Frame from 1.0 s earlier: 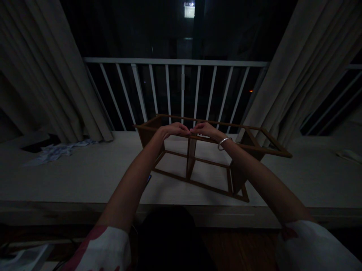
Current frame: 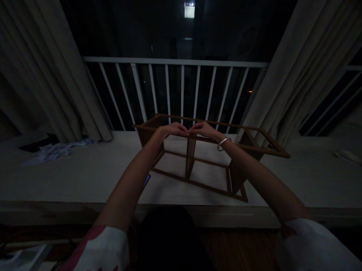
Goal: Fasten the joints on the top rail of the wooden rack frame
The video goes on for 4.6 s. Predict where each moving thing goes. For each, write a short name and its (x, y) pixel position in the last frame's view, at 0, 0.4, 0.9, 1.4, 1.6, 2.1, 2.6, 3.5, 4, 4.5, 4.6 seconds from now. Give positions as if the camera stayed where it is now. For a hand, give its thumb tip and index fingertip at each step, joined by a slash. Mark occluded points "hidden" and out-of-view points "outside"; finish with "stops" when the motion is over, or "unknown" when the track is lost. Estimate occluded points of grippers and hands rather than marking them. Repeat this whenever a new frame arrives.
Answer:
small silver hex key: (194, 135) (191, 134) (186, 134) (185, 134) (184, 133) (185, 133) hidden hidden hidden hidden hidden
left hand: (187, 136)/(189, 135) (186, 136)/(188, 135) (186, 130)/(187, 130) (187, 128)/(185, 129) (187, 129)/(184, 131) (188, 131)/(187, 133) (188, 132)/(187, 135) stops

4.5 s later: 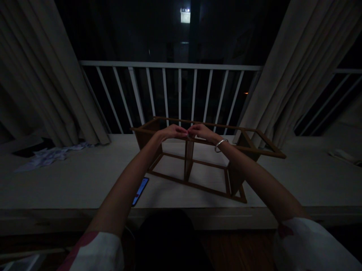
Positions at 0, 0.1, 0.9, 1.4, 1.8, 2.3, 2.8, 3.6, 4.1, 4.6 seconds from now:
left hand: (186, 136)/(188, 135) (186, 136)/(188, 135) (185, 136)/(187, 136) (186, 139)/(188, 136) (186, 138)/(188, 137) (186, 138)/(187, 137) (186, 138)/(186, 137) (183, 134)/(182, 138) (182, 127)/(182, 129) (182, 129)/(180, 133)

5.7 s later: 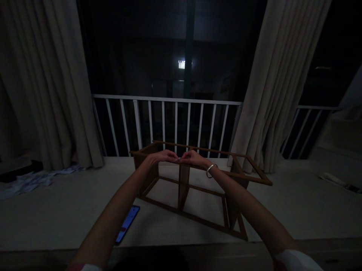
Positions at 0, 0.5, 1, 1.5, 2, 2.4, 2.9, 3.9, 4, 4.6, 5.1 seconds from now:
left hand: (176, 161)/(178, 161) (179, 160)/(180, 159) (181, 159)/(181, 158) (181, 160)/(182, 160) (182, 160)/(181, 160) (182, 159)/(181, 160) (181, 160)/(181, 161) (181, 158)/(180, 161) (181, 158)/(180, 160) (181, 157)/(181, 157) (179, 154)/(176, 158)
right hand: (182, 162)/(182, 162) (182, 161)/(182, 162) (182, 162)/(182, 162) (183, 163)/(182, 162) (184, 154)/(183, 155) (182, 158)/(182, 158) stops

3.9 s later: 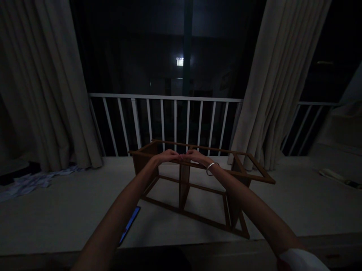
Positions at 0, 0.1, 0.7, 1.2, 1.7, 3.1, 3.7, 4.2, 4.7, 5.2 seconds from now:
left hand: (181, 157)/(180, 160) (181, 157)/(180, 159) (181, 156)/(181, 156) (179, 153)/(177, 157) (177, 156)/(173, 161) (180, 155)/(180, 158) (182, 158)/(180, 161) (182, 158)/(179, 162) (178, 160)/(182, 155) (180, 159)/(183, 157)

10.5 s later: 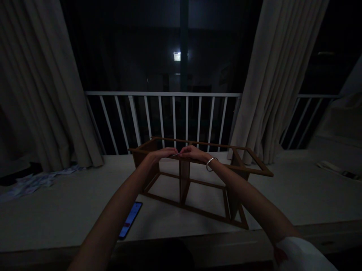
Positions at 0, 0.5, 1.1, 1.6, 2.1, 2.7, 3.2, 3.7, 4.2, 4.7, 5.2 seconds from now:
small silver hex key: (175, 155) hidden hidden hidden hidden hidden hidden hidden (179, 154) (182, 154) (185, 153)

